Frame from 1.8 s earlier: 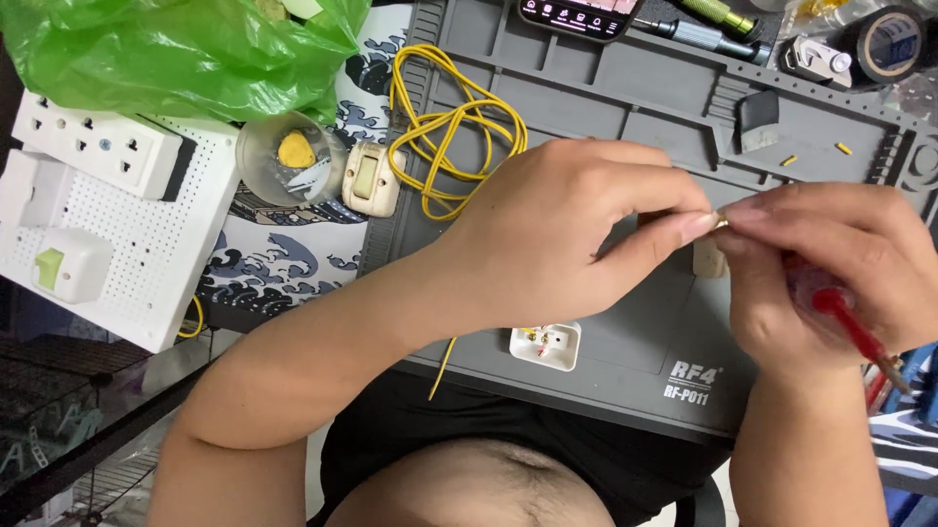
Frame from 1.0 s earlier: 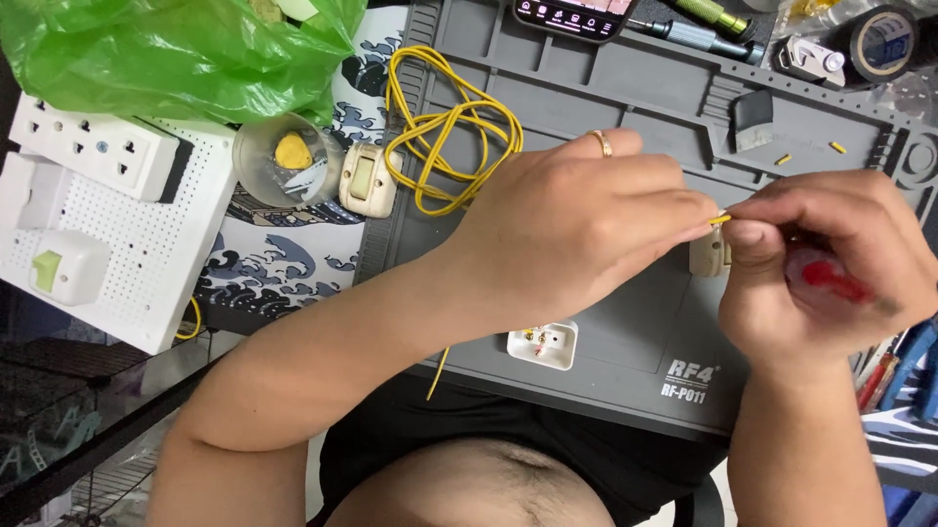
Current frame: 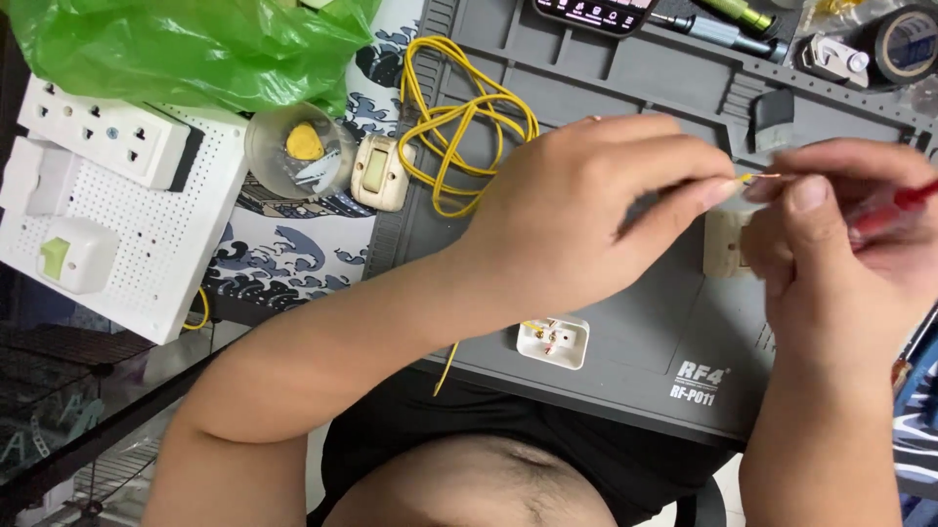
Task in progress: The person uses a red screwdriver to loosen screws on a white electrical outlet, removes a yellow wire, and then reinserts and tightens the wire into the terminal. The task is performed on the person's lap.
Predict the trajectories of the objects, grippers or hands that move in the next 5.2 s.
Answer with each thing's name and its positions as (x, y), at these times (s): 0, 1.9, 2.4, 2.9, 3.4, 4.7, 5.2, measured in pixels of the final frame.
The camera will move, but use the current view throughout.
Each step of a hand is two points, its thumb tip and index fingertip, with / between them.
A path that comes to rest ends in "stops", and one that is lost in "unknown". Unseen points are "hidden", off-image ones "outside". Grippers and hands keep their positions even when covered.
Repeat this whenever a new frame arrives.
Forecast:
red screwdriver: (882, 217) hidden (641, 384) (637, 388) (636, 385) (845, 200) (784, 190)
white electrical outlet: (553, 340) (553, 340) (553, 340) (566, 345) (565, 343) (841, 126) (764, 142)
long coiled yellow wire: (463, 129) hidden (435, 251) (437, 259) (433, 257) (422, 204) (431, 197)
short yellow wire: (446, 367) (446, 367) (446, 367) (452, 347) (469, 347) (645, 73) (594, 101)

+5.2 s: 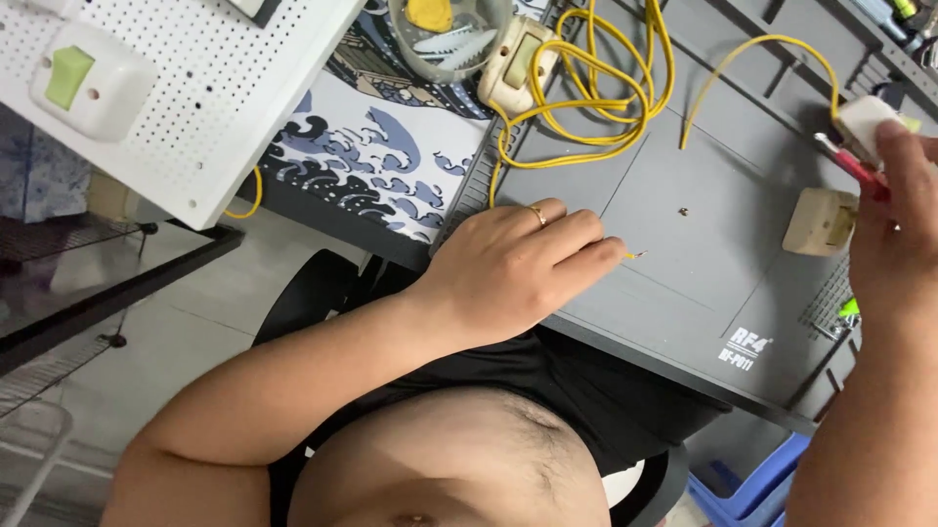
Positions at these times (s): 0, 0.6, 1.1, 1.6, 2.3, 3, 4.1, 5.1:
red screwdriver: (868, 179) (792, 246) (717, 313) (709, 319) (712, 311) (710, 311) (708, 308) (698, 324)
white electrical outlet: (871, 127) (899, 405) (639, 282) stops
long coiled yellow wire: (586, 105) (597, 106) (603, 108) (577, 126) (576, 127) (579, 124) stops
short yellow wire: (762, 40) (851, 413) (614, 240) (598, 225) (616, 239) (617, 246) (626, 253) (630, 253)
left hand: (610, 237)/(587, 253) (585, 245)/(600, 233) (630, 273)/(629, 264) (602, 284)/(577, 288) (600, 279)/(579, 285) (598, 284)/(584, 294) (620, 281)/(599, 277) (611, 256)/(601, 269)
right hand: (897, 177)/(894, 131) (924, 397)/(910, 385) (652, 320)/(672, 269) (641, 318)/(670, 269) (644, 312)/(666, 268) (636, 314)/(662, 268) (634, 312)/(659, 266) (621, 325)/(665, 274)

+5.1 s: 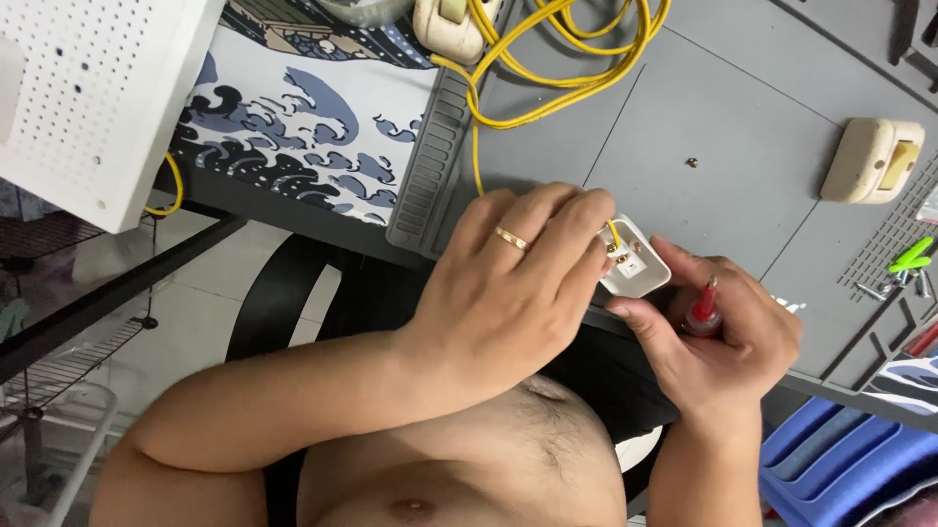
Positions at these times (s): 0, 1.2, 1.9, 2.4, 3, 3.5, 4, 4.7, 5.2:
red screwdriver: (705, 305) (728, 193) (740, 188) (737, 201) (725, 284) (683, 280) (684, 275) (713, 253) (780, 268)
white electrical outlet: (632, 259) (637, 265) (654, 274) (550, 221) (662, 251) (654, 239) (646, 228) (642, 220) (651, 241)
long coiled yellow wire: (550, 70) (565, 28) outside outside (575, 33) (549, 65) (561, 63) (557, 64) (564, 78)
left hand: (588, 238)/(580, 251) (605, 258)/(645, 225) (612, 276)/(668, 238) (540, 229)/(560, 180) (639, 266)/(661, 213) (605, 211)/(612, 211) (591, 229)/(592, 240) (597, 233)/(604, 233) (617, 240)/(600, 263)
right hand: (614, 308)/(667, 245) (717, 174)/(715, 149) (740, 230)/(733, 194) (745, 237)/(757, 204) (680, 259)/(694, 257) (656, 247)/(662, 249) (663, 248)/(662, 239) (664, 249)/(660, 237) (697, 261)/(710, 255)

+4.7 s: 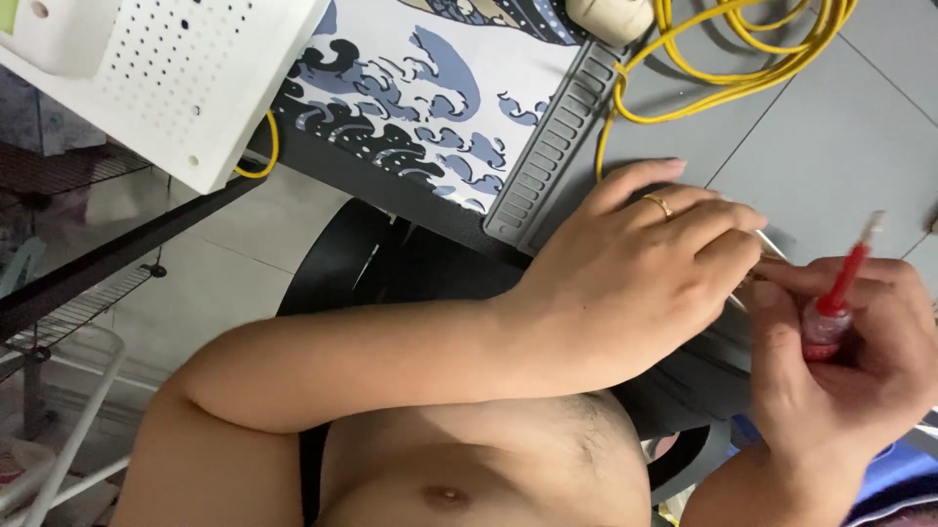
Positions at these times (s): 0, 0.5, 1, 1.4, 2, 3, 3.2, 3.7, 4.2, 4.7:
red screwdriver: (837, 296) (930, 327) (893, 306) (863, 279) (865, 292) (805, 322) (774, 314) (801, 309) (921, 363) outside
white electrical outlet: (765, 252) (817, 287) (826, 307) (824, 295) (834, 293) (818, 290) (813, 281) (824, 291) (822, 305) (840, 327)
long coiled yellow wire: (711, 66) (772, 89) (764, 100) (760, 122) (761, 122) (729, 114) (724, 115) (738, 123) (730, 122) (790, 130)
left hand: (721, 263)/(730, 263) (757, 277)/(727, 299) (740, 280)/(726, 318) (783, 278)/(770, 288) (773, 283)/(770, 289) (751, 265)/(731, 295) (733, 266)/(721, 303) (741, 268)/(737, 303) (765, 277)/(748, 299) (817, 330)/(814, 324)
right hand: (774, 282)/(773, 269) (827, 306)/(836, 299) (822, 307)/(817, 301) (813, 293)/(823, 302) (787, 286)/(800, 300) (782, 268)/(789, 309) (790, 271)/(775, 281) (784, 264)/(787, 286) (918, 345)/(895, 333) outside

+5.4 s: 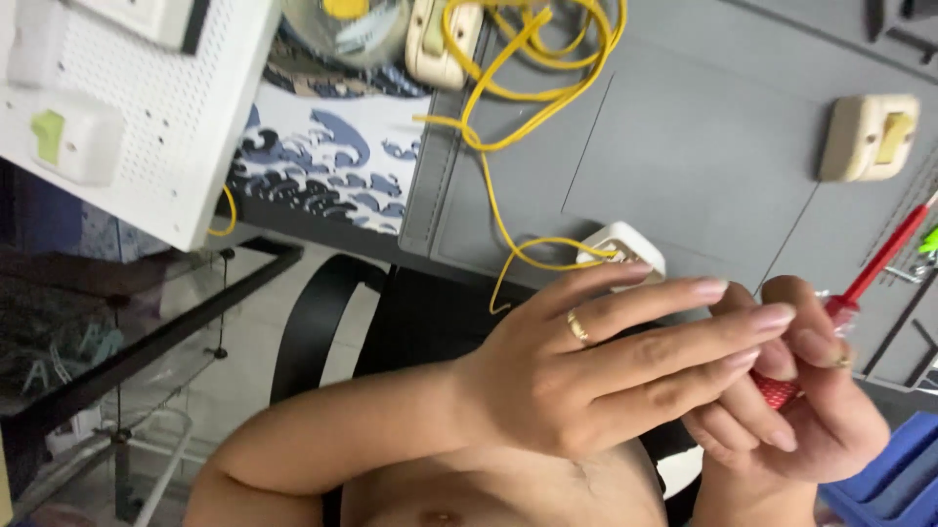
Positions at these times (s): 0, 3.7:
red screwdriver: (847, 300) (754, 369)
short yellow wire: (516, 252) (601, 238)
left hand: (702, 384)/(744, 356) (645, 285)/(627, 274)
right hand: (820, 358)/(819, 356) (793, 425)/(824, 390)

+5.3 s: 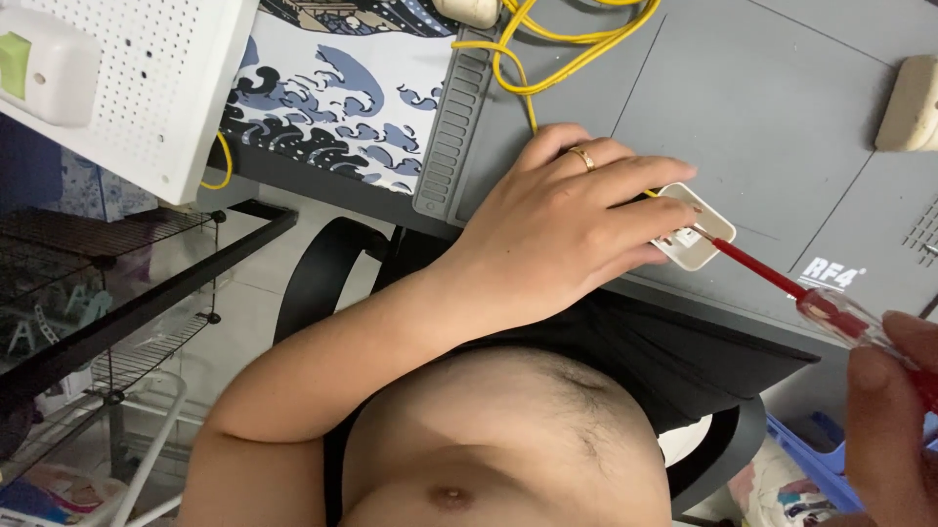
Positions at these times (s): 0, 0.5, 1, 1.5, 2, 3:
red screwdriver: hidden hidden (806, 305) (809, 297) (794, 301) (792, 277)
white electrical outlet: (693, 227) (702, 234) (704, 235) (696, 236) (717, 237) (699, 230)
left hand: (649, 247)/(679, 220) (667, 254)/(696, 192) (673, 254)/(694, 211) (651, 205)/(679, 175) (688, 218)/(670, 223) (677, 273)/(690, 184)

